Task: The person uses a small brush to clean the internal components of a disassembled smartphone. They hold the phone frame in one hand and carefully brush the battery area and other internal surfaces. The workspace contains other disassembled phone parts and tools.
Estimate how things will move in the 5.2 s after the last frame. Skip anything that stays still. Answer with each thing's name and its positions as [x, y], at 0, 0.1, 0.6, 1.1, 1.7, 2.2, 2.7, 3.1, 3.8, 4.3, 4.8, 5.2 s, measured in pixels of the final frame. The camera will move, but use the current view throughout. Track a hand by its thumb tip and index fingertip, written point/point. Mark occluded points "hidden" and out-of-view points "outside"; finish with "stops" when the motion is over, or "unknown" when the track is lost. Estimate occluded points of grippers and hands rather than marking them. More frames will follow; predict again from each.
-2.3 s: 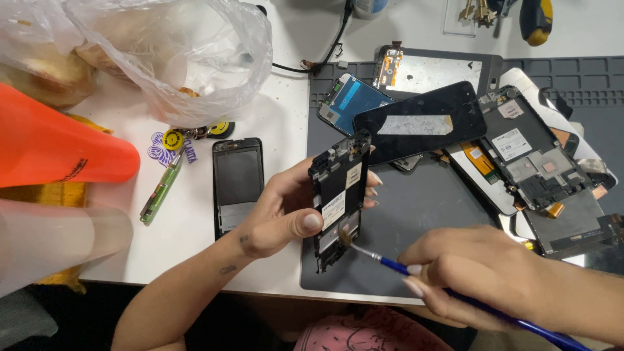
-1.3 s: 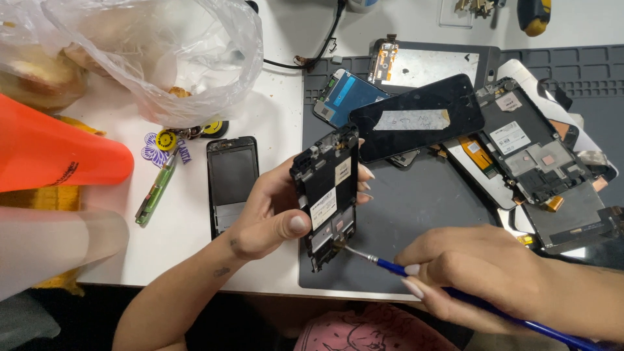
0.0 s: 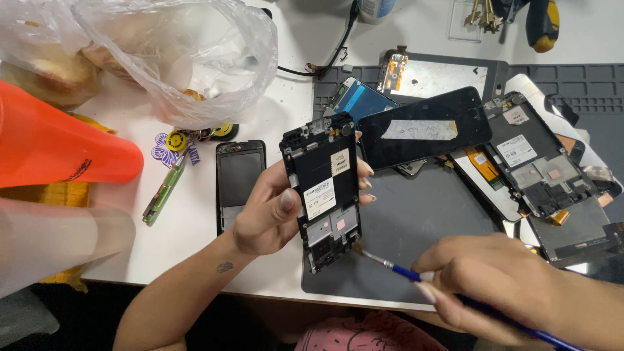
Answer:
blue-handled paintbrush: [472, 303] [478, 292] [453, 308] [454, 310] [459, 304] [454, 307] [457, 313] [451, 317] [456, 324] [460, 323] [472, 317] [500, 301]
black phone frame with white labels and silver shielding: [324, 191] [321, 189] [326, 192] [336, 195] [340, 199] [332, 191] [338, 196] [326, 183] [320, 186] [322, 189] [326, 201] [327, 206]
left hand: [291, 198]/[348, 152] [287, 196]/[344, 144] [298, 203]/[349, 158] [317, 208]/[357, 165] [320, 217]/[359, 168] [311, 214]/[350, 158] [318, 219]/[358, 162] [300, 197]/[342, 142] [291, 194]/[340, 137] [291, 196]/[342, 147] [293, 206]/[344, 148] [307, 226]/[344, 157]
right hand: [438, 298]/[437, 293] [440, 272]/[453, 278] [418, 302]/[430, 305] [412, 301]/[424, 306] [423, 293]/[430, 297] [407, 289]/[424, 291] [410, 306]/[418, 306] [411, 309]/[416, 311] [416, 314]/[432, 314] [422, 312]/[428, 313] [426, 294]/[438, 300] [456, 280]/[432, 254]

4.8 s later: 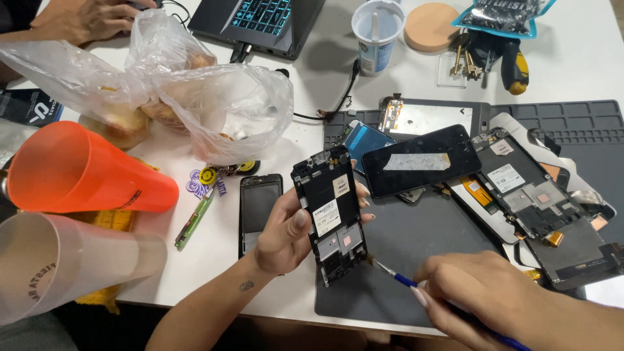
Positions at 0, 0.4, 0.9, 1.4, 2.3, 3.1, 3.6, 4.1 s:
blue-handled paintbrush: [462, 314] [481, 295] [474, 268] [469, 281] [510, 214] [535, 257] [533, 273] [527, 300]
black phone frame with white labels and silver shielding: [331, 214] [332, 217] [352, 242] [361, 233] [371, 246] [361, 245] [365, 244] [356, 239]
left hand: [304, 215]/[346, 173] [315, 231]/[346, 180] [358, 277]/[363, 189] [383, 257]/[352, 195] [349, 236]/[390, 241] [348, 246]/[392, 221] [356, 245]/[395, 217] [339, 243]/[387, 212]
right hand: [420, 294]/[433, 302] [442, 278]/[422, 258] [439, 263]/[417, 236] [404, 275]/[406, 253] [429, 216]/[426, 225] [487, 240]/[500, 232] [462, 243]/[474, 249] [453, 242]/[479, 261]

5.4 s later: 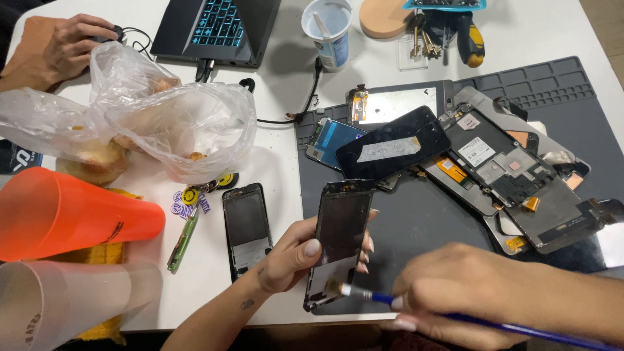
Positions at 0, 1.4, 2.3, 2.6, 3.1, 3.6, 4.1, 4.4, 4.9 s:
blue-handled paintbrush: [472, 320] [433, 336] [448, 310] [451, 304] [495, 287] [512, 237] [477, 216] [498, 224] [455, 213]
black phone frame with white labels and silver shielding: [338, 244] [327, 233] [331, 231] [336, 239] [332, 246] [330, 223] [326, 211] [319, 208] [341, 221]
left hand: [319, 246]/[369, 216] [313, 236]/[363, 205] [316, 244]/[360, 212] [323, 250]/[366, 215] [328, 257]/[362, 209] [360, 247]/[325, 182] [346, 221]/[320, 179] [340, 218]/[313, 179] [372, 244]/[329, 192]
right hand: [402, 319]/[424, 316] [389, 343]/[393, 328] [399, 305]/[393, 297] [404, 302]/[406, 298] [455, 277]/[443, 265] [467, 201]/[446, 207] [427, 217]/[409, 198] [427, 231]/[426, 239] [398, 213]/[405, 203]

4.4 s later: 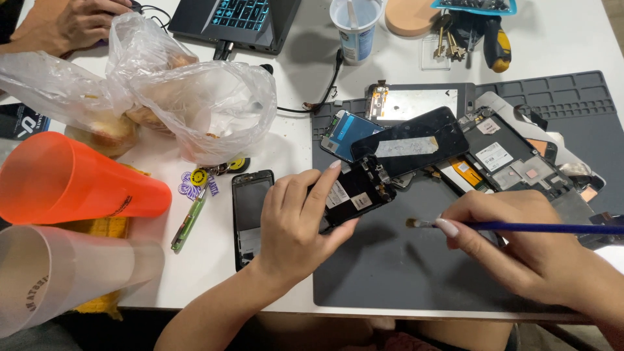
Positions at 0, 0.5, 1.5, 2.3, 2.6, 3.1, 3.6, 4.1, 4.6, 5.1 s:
blue-handled paintbrush: [523, 227] [475, 214] [474, 213] [549, 245] [553, 247] [553, 244] [574, 218] [613, 200] outside outside
black phone frame with white labels and silver shielding: [343, 196] [362, 213] [358, 229] [261, 219] [262, 213] [265, 215] [275, 214] stops
black phone screen with tape strip and brownish metal back: [409, 146] [409, 146] [409, 146] [409, 146] [409, 146] [409, 146] [409, 146] [419, 146] [417, 144] [371, 200]
open clear plastic bag with food scraps: [209, 110] [209, 110] [209, 110] [209, 110] [209, 110] [209, 110] [205, 89] stops
left hand: [355, 211]/[334, 168] [387, 239]/[350, 182] [350, 221]/[378, 242] [283, 218]/[236, 222] [282, 213]/[239, 221] [288, 217]/[238, 207] [265, 122]/[237, 92] [429, 173]/[415, 114] [430, 171]/[425, 105] [371, 209]/[391, 175]
right hand: [449, 228]/[444, 237] [416, 210]/[424, 200] [425, 208]/[428, 198] [481, 224]/[478, 226] [490, 227]/[482, 232] [492, 226]/[476, 221] [512, 194]/[506, 192] [551, 162]/[527, 172] [586, 164]/[554, 177] [573, 192]/[535, 210]

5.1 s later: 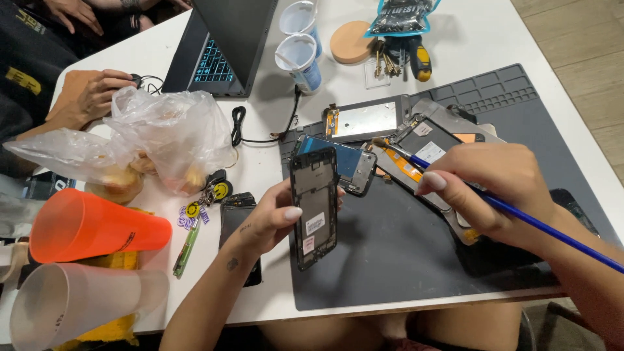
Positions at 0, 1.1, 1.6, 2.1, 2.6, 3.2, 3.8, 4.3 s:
blue-handled paintbrush: [495, 203] [420, 225] [414, 224] [415, 263] [402, 270] [429, 256] [419, 241] [432, 258]
black phone screen with tape strip and brownish metal back: [315, 207] [308, 236] [313, 232] [326, 239] [327, 241] [326, 247] [324, 254] [321, 257]
left hand: [299, 213]/[332, 183] [298, 225]/[331, 228] [294, 234]/[329, 214] [306, 229]/[345, 223] [304, 233]/[340, 213] [305, 238]/[345, 223] [307, 240]/[349, 241] [301, 240]/[348, 249]
right hand: [434, 175]/[424, 194] [378, 225]/[378, 210] [393, 226]/[397, 214] [373, 256]/[377, 256] [368, 268]/[372, 264] [392, 241]/[388, 237] [393, 230]/[401, 230] [400, 241]/[407, 249]

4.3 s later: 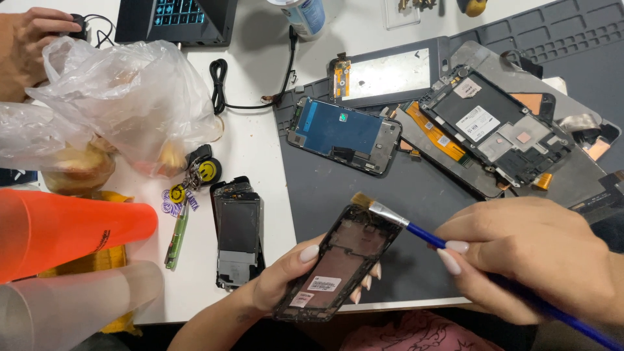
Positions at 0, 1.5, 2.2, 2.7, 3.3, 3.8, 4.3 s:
blue-handled paintbrush: [493, 278] [486, 274] [489, 273] [496, 270] [496, 269] stops
black phone screen with tape strip and brownish metal back: [338, 263] [326, 255] [326, 254] [325, 255] [319, 254] [314, 252] [313, 250]
left hand: [314, 249]/[371, 249] [311, 238]/[359, 232] [309, 240]/[355, 231] [308, 240]/[356, 229] [297, 236]/[354, 237] [286, 236]/[346, 235] [283, 234]/[346, 231]
right hand: [450, 256]/[453, 257] [437, 250]/[453, 258] [436, 249]/[451, 260] [448, 244]/[459, 252] [456, 248]/[463, 258] [444, 246]/[460, 259] [448, 240]/[464, 255]

